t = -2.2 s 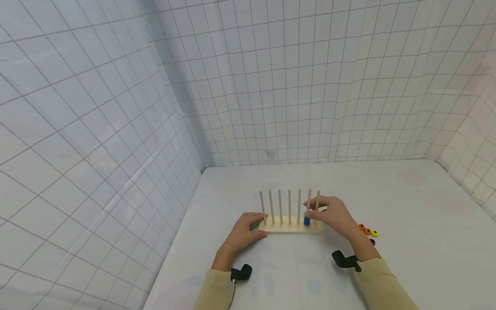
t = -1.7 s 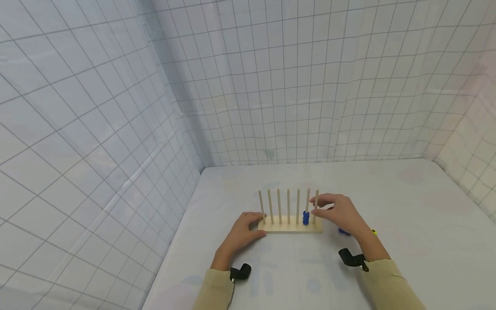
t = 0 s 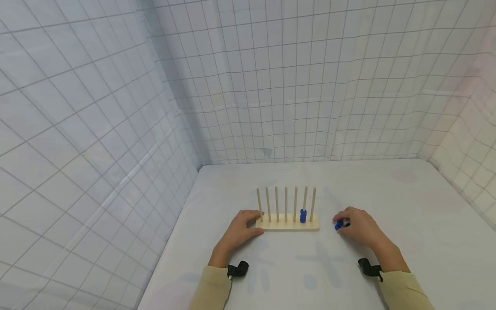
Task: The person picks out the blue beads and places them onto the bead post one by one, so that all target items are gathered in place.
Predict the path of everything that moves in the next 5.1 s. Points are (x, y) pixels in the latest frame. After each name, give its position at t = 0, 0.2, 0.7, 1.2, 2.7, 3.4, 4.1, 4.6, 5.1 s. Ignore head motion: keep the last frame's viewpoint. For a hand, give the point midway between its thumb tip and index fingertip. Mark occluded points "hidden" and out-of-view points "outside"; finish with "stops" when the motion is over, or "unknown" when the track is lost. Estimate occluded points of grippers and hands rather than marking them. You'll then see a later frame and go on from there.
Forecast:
blue bead: (337, 227) (336, 226) (335, 225) (334, 223) (333, 205) (332, 195) (329, 187) (324, 185) (316, 184)
right hand: (327, 227) (327, 227) (325, 227) (325, 224) (323, 207) (322, 196) (319, 188) (314, 186) (306, 185)

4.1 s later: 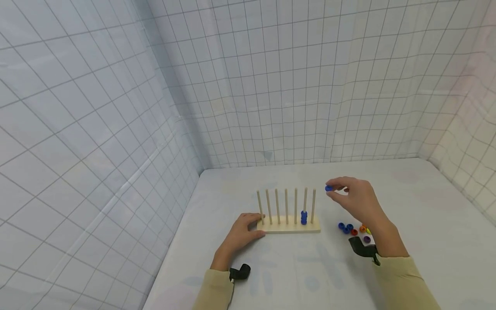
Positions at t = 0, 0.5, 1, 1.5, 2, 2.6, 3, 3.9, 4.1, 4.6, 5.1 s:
blue bead: (329, 188) (324, 186) (315, 184) (309, 186) (306, 186) (306, 188) (305, 190) (305, 194) (305, 194) (305, 198) (304, 201)
right hand: (319, 189) (314, 187) (305, 186) (299, 187) (297, 188) (296, 190) (296, 192) (296, 196) (296, 196) (295, 200) (295, 204)

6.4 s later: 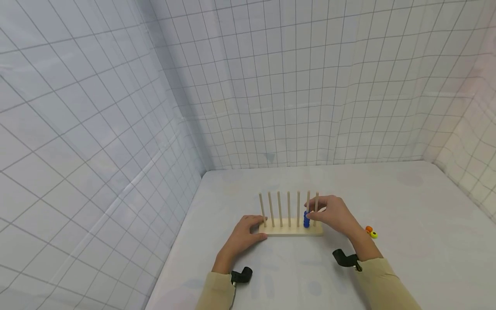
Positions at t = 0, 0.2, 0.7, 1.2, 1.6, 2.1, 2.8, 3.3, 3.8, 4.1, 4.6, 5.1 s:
blue bead: (344, 229) (344, 229) (344, 229) (344, 229) (344, 229) (344, 229) (343, 228) (341, 228) (342, 227) (342, 225) (342, 221) (341, 218)
right hand: (298, 212) (301, 211) (311, 208) (324, 214) (330, 221) (333, 228) (334, 231) (332, 230) (333, 229) (332, 226) (331, 223) (330, 219)

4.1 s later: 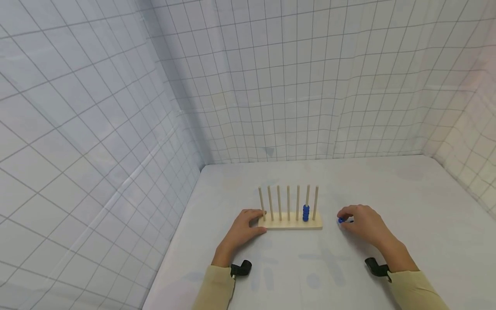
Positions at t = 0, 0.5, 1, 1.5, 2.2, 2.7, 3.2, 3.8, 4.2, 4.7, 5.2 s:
blue bead: (341, 220) (340, 216) (340, 213) (340, 207) (338, 201) (337, 195) (333, 189) (328, 181) (321, 181) (312, 182) (309, 183)
right hand: (331, 221) (330, 217) (329, 213) (329, 208) (328, 203) (326, 197) (323, 190) (317, 183) (311, 182) (302, 183) (299, 184)

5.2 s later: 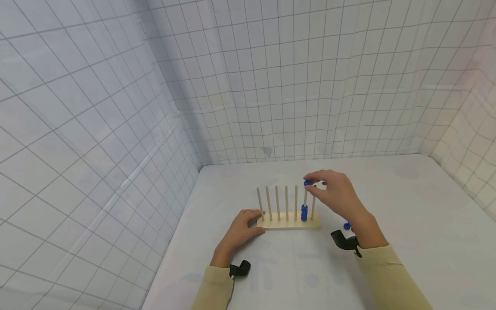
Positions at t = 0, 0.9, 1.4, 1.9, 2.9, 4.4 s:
blue bead: (307, 183) (306, 186) (306, 186) (306, 187) (306, 192) (305, 200)
right hand: (297, 184) (296, 187) (296, 189) (296, 190) (296, 194) (295, 202)

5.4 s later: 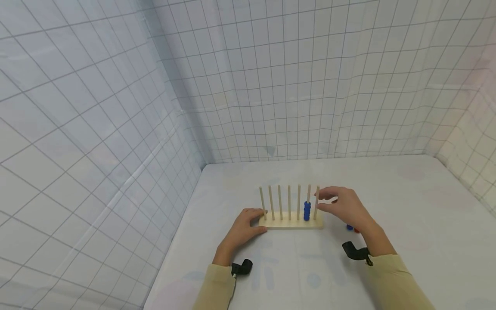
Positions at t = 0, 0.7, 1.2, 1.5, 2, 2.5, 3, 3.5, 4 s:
blue bead: (350, 227) (350, 227) (350, 227) (350, 227) (350, 227) (348, 225) (346, 224) (345, 221) (344, 217)
right hand: (308, 201) (324, 210) (333, 217) (336, 221) (337, 226) (337, 225) (336, 225) (336, 223) (334, 218)

